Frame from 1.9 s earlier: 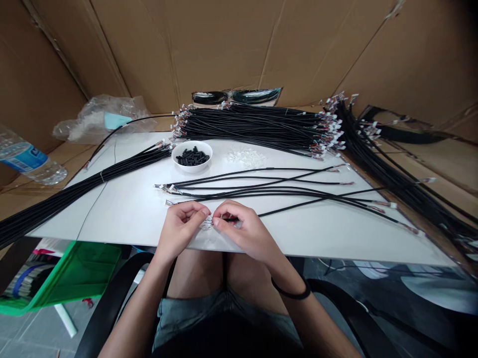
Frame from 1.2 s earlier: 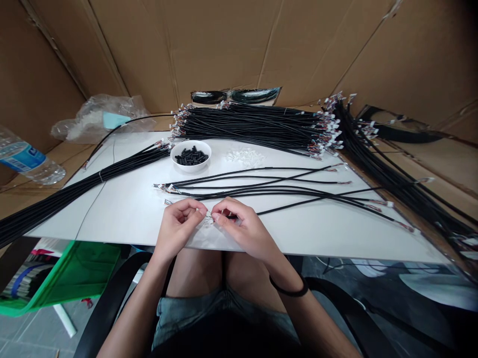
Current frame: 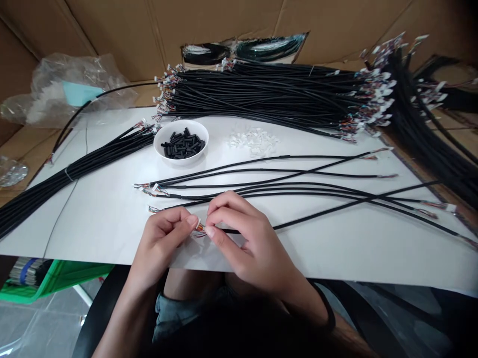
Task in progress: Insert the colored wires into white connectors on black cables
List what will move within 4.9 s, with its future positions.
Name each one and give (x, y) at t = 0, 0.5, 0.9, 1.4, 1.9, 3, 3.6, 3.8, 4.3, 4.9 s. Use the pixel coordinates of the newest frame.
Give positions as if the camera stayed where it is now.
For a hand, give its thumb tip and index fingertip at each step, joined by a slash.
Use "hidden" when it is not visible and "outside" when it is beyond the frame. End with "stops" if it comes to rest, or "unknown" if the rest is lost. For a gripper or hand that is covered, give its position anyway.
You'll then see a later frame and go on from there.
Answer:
black cable with colored wires: (329, 212) (309, 196) (305, 197) (305, 197) (305, 199) (298, 199) (308, 198) (312, 198) (316, 196) (315, 195)
small white connector: (198, 223) (200, 217) (200, 218) (203, 219) (206, 221) (205, 219) (206, 215) (209, 211) (212, 209) (211, 221)
left hand: (199, 213)/(190, 237) (202, 205)/(194, 231) (203, 205)/(193, 231) (204, 207)/(196, 233) (207, 213)/(199, 238) (206, 211)/(204, 236) (197, 205)/(201, 228) (195, 213)/(197, 223) (200, 214)/(199, 232) (200, 216)/(200, 236)
right hand: (210, 227)/(207, 236) (215, 221)/(212, 231) (214, 221)/(213, 232) (213, 218)/(211, 230) (214, 218)/(210, 231) (212, 216)/(211, 228) (215, 216)/(212, 227) (217, 215)/(214, 224) (218, 212)/(216, 220) (224, 213)/(213, 220)

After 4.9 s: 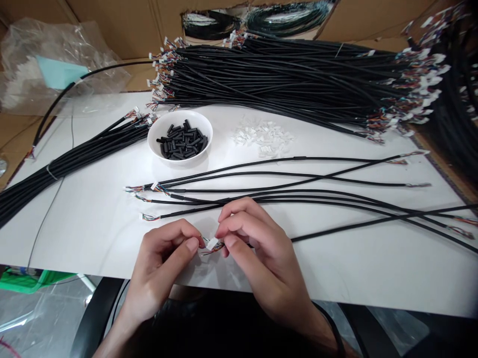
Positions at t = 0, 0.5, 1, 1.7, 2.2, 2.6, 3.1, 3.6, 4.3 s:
black cable with colored wires: (350, 226) (345, 226) (346, 227) (350, 229) (348, 229) (345, 232) (344, 232) (343, 231) (310, 236)
small white connector: (212, 244) (207, 256) (208, 249) (207, 238) (204, 234) stops
left hand: (200, 234)/(200, 255) (202, 232)/(200, 254) (207, 231)/(202, 246) (209, 234)/(203, 252) (204, 227)/(196, 252) (207, 228)/(196, 253) (206, 228)/(196, 255) (207, 228)/(197, 255) (207, 226)/(203, 252)
right hand: (228, 233)/(215, 242) (219, 248)/(208, 248) (216, 244)/(208, 249) (218, 234)/(214, 249) (219, 238)/(213, 254) (218, 241)/(218, 258) (219, 239)/(212, 256) (218, 238)/(213, 254) (214, 238)/(215, 254)

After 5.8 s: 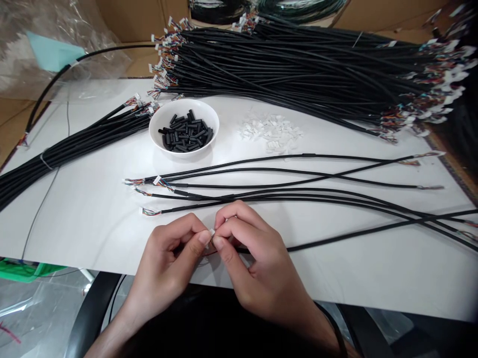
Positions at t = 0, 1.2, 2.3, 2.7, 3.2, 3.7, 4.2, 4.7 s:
right hand: (220, 236)/(220, 253) (223, 239)/(220, 255) (223, 238)/(217, 244) (226, 237)/(220, 248) (224, 238)/(221, 247) (225, 237)/(220, 245) stops

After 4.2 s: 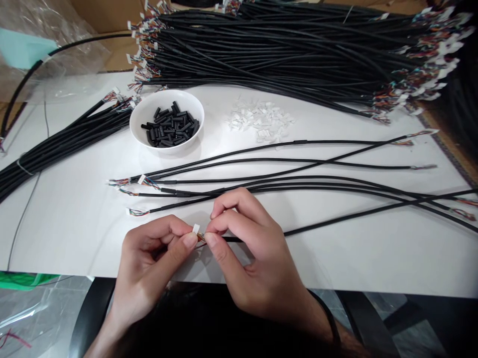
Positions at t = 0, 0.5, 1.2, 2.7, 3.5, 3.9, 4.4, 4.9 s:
left hand: (197, 229)/(193, 251) (195, 227)/(190, 247) (196, 225)/(192, 249) (203, 230)/(198, 246) (200, 230)/(201, 242) (199, 229)/(200, 242) (203, 230)/(201, 249) (206, 234)/(204, 231)

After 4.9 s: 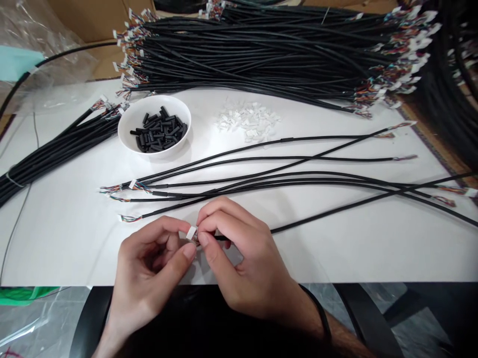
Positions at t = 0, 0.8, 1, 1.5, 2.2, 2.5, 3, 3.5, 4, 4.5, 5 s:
black cable with colored wires: (332, 212) (331, 209) (327, 209) (323, 209) (309, 215) (295, 220) (296, 217) (323, 212) stops
left hand: (196, 235)/(195, 233) (195, 238)/(193, 230) (196, 238)/(194, 233) (198, 242)/(200, 232) (198, 237)/(201, 225) (197, 236)/(200, 224) (193, 237)/(196, 226) (185, 234)/(188, 213) (188, 238)/(196, 227) (182, 230)/(186, 230) (185, 233)/(190, 233)
right hand: (207, 234)/(198, 248) (208, 234)/(198, 244) (208, 235)/(198, 246) (209, 234)/(197, 250) (203, 231)/(197, 241) (201, 230)/(195, 239) (201, 229)/(195, 238) (202, 230)/(196, 237) (203, 233)/(193, 240) stops

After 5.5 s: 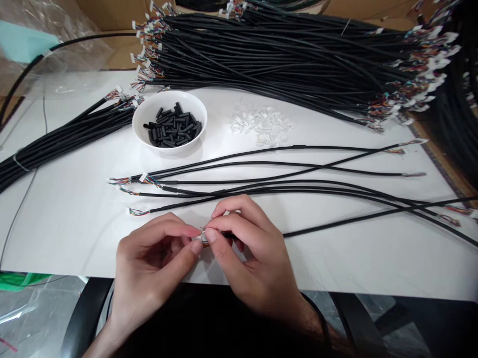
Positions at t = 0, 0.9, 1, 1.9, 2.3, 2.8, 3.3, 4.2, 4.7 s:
black cable with colored wires: (344, 221) (346, 219) (346, 219) (342, 220) (339, 221) (337, 221) (334, 220) (329, 220) (346, 218)
left hand: (201, 236)/(204, 240) (204, 239)/(207, 252) (204, 238)/(205, 257) (199, 234)/(202, 256) (198, 235)/(201, 256) (198, 235)/(201, 256) (199, 234)/(200, 258) (201, 232)/(204, 255) (200, 231)/(203, 253)
right hand: (214, 231)/(204, 238) (218, 231)/(213, 242) (219, 230)/(214, 241) (218, 236)/(211, 241) (217, 242)/(211, 249) (217, 244)/(209, 252) (214, 246)/(208, 254) (212, 236)/(204, 238) (215, 236)/(202, 236)

